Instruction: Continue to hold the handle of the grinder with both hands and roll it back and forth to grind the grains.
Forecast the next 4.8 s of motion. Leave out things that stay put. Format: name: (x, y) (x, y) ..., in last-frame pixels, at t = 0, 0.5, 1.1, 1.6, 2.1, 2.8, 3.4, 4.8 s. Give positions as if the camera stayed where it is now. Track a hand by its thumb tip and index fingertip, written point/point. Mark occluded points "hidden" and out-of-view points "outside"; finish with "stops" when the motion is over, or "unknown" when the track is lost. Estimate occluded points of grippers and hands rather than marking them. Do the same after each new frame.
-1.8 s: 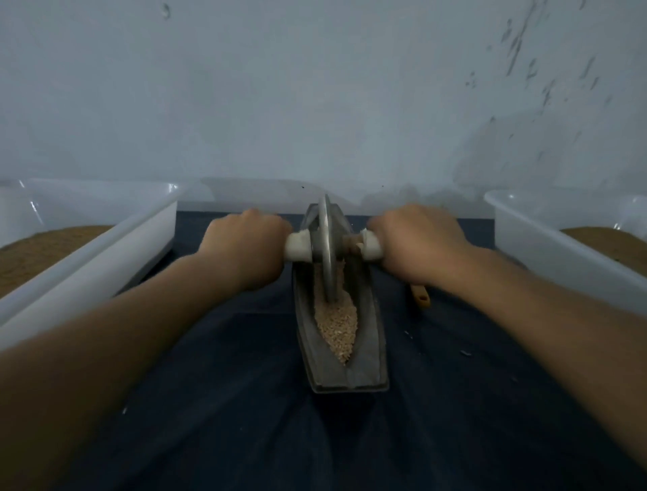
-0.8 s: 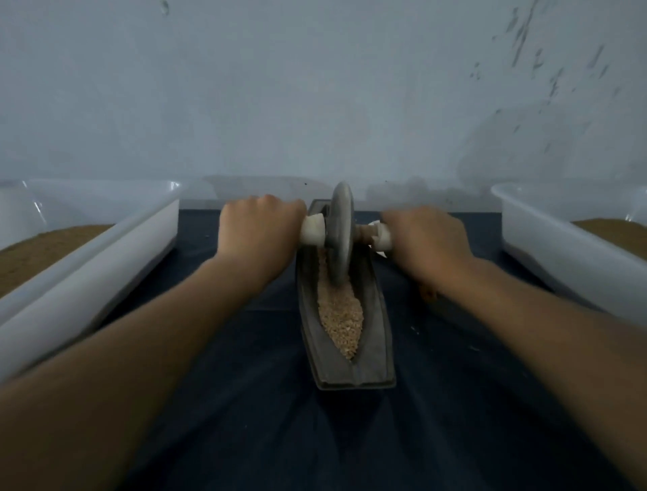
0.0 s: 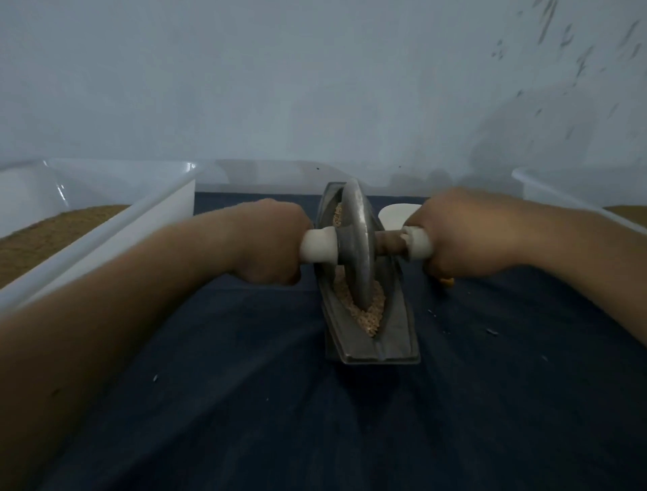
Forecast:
metal grinding wheel with taped wooden handles: (359, 244) (365, 244) (352, 240) (347, 247) (349, 247) (350, 233) (358, 215) (361, 240)
left hand: (294, 263)/(293, 251) (288, 274)/(284, 259) (291, 269)/(283, 259) (284, 279)/(276, 269) (285, 280)/(278, 265) (299, 239)/(294, 235) (302, 212)/(302, 208) (294, 244)/(300, 234)
right hand: (429, 264)/(411, 254) (446, 285)/(412, 265) (431, 262)/(423, 251) (446, 259)/(431, 237) (449, 258)/(412, 248) (410, 229)/(409, 226) (399, 228)/(401, 224) (427, 260)/(427, 250)

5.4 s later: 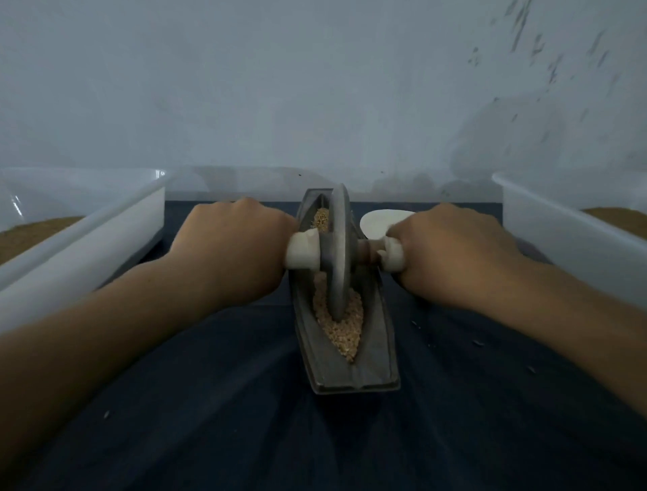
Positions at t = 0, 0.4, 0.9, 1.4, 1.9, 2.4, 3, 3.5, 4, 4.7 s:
metal grinding wheel with taped wooden handles: (340, 252) (324, 219) (334, 207) (328, 202) (326, 210) (329, 228) (333, 218) (322, 225) (329, 234) (335, 228)
left hand: (269, 256)/(274, 245) (277, 227)/(280, 225) (285, 207)/(289, 203) (285, 207)/(290, 201) (282, 217)/(285, 214) (277, 230)/(281, 227) (277, 211)/(283, 209) (272, 230)/(279, 227) (273, 252)/(275, 244) (276, 221)/(280, 218)
right hand: (405, 267)/(407, 259) (383, 229)/(379, 224) (378, 223)/(376, 222) (376, 216)/(373, 214) (374, 221)/(370, 217) (379, 233)/(381, 230) (378, 228)/(377, 226) (379, 230)/(376, 224) (386, 250)/(387, 244) (380, 243)/(382, 240)

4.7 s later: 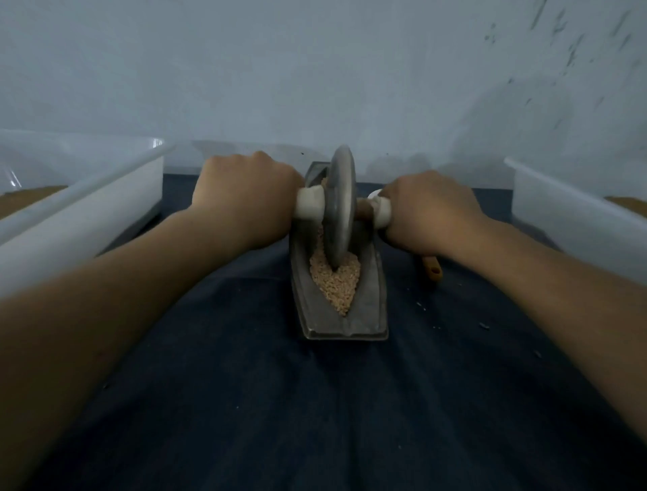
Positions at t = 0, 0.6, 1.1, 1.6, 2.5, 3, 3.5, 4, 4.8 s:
metal grinding wheel with taped wooden handles: (341, 207) (335, 217) (321, 186) (333, 193) (332, 212) (326, 201) (338, 219) (333, 185) (341, 216)
left hand: (279, 197)/(284, 194) (272, 213)/(279, 214) (279, 195)/(280, 194) (281, 196)/(286, 192) (272, 220)/(271, 214) (275, 201)/(277, 197) (253, 223)/(257, 211) (261, 190)/(260, 181) (239, 212)/(248, 200)
right hand: (386, 224)/(389, 221) (399, 231)/(397, 228) (384, 192)/(379, 186) (384, 205)/(385, 200) (390, 221)/(390, 208) (378, 199)/(379, 190) (383, 236)/(396, 231) (399, 195)/(400, 185) (433, 235)/(438, 225)

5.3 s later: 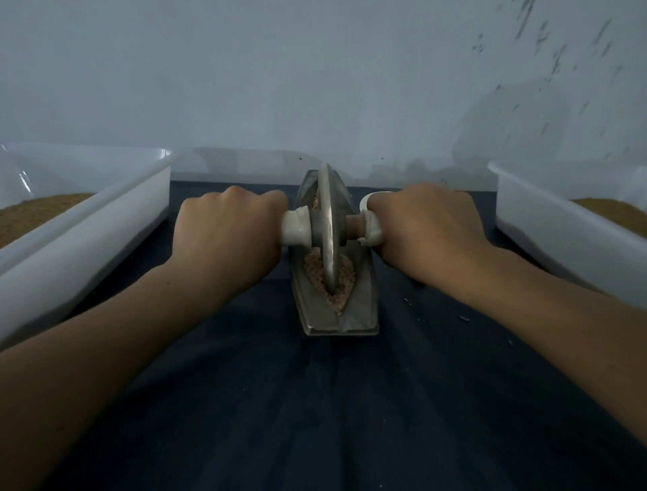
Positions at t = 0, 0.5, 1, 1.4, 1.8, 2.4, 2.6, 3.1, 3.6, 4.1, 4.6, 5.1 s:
metal grinding wheel with taped wooden handles: (329, 228) (328, 213) (333, 222) (323, 211) (325, 214) (336, 218) (325, 205) (334, 204) (331, 214) (328, 226) (341, 227) (331, 221)
left hand: (265, 232)/(260, 228) (273, 212)/(274, 207) (266, 220)/(269, 216) (272, 215)/(270, 211) (272, 212)/(271, 210) (269, 213)/(274, 206) (279, 205)/(281, 199) (277, 198)/(278, 192) (265, 210)/(265, 207) (254, 236)/(257, 228) (262, 224)/(261, 219) (259, 221)/(259, 219)
right hand: (385, 227)/(386, 224) (381, 212)/(373, 202) (390, 224)/(386, 216) (382, 207)/(372, 198) (381, 207)/(373, 201) (383, 216)/(379, 210) (377, 204)/(370, 197) (377, 210)/(377, 205) (386, 218)/(382, 211) (396, 231)/(391, 223) (404, 244)/(405, 236) (394, 228)/(385, 224)

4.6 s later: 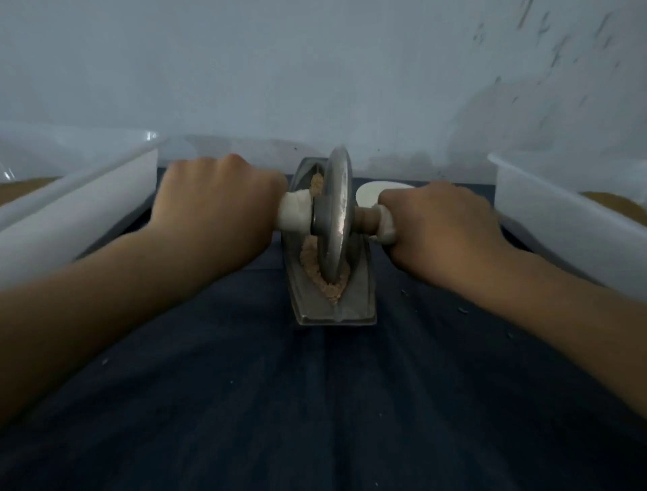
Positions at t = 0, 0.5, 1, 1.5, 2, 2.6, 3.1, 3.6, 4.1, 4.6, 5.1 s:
metal grinding wheel with taped wooden handles: (337, 216) (326, 209) (319, 192) (326, 180) (322, 184) (318, 183) (320, 199) (327, 217) (338, 221) (325, 212) (321, 200)
left hand: (253, 211)/(253, 205) (251, 208)/(251, 206) (261, 197)/(260, 196) (270, 180)/(270, 177) (265, 185)/(264, 183) (267, 185)/(267, 181) (260, 205)/(255, 200) (247, 221)/(247, 209) (251, 218)/(255, 201) (256, 213)/(252, 204) (260, 198)/(259, 194)
right hand: (401, 234)/(403, 226) (391, 218)/(382, 213) (377, 198)/(370, 195) (375, 186)/(368, 182) (377, 190)/(371, 182) (377, 183)/(368, 177) (374, 195)/(372, 191) (398, 220)/(392, 209) (408, 241)/(412, 223) (396, 224)/(391, 214) (380, 203)/(374, 198)

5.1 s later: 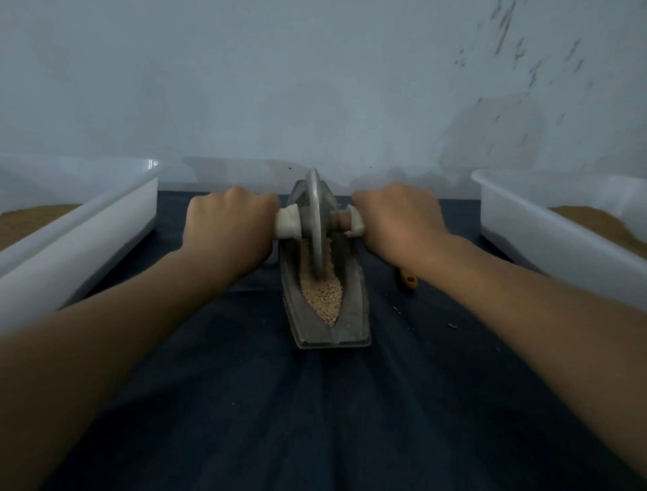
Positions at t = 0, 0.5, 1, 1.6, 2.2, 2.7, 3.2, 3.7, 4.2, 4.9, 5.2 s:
metal grinding wheel with taped wooden handles: (315, 222) (316, 205) (314, 207) (322, 206) (317, 209) (317, 206) (315, 207) (319, 232) (322, 235) (319, 225) (320, 193)
left hand: (257, 222)/(256, 218) (262, 207)/(265, 204) (261, 207)/(261, 204) (267, 200)/(267, 196) (263, 207)/(261, 202) (262, 205)/(263, 203) (257, 214)/(255, 211) (245, 237)/(245, 232) (243, 235)/(245, 231) (248, 222)/(252, 220) (267, 191)/(270, 187)
right hand: (371, 223)/(366, 218) (368, 213)/(363, 209) (366, 203)/(359, 196) (367, 213)/(363, 210) (369, 217)/(367, 214) (367, 214)/(365, 211) (370, 210)/(365, 209) (384, 233)/(384, 226) (390, 254)/(390, 243) (384, 234)/(381, 228) (374, 205)/(364, 201)

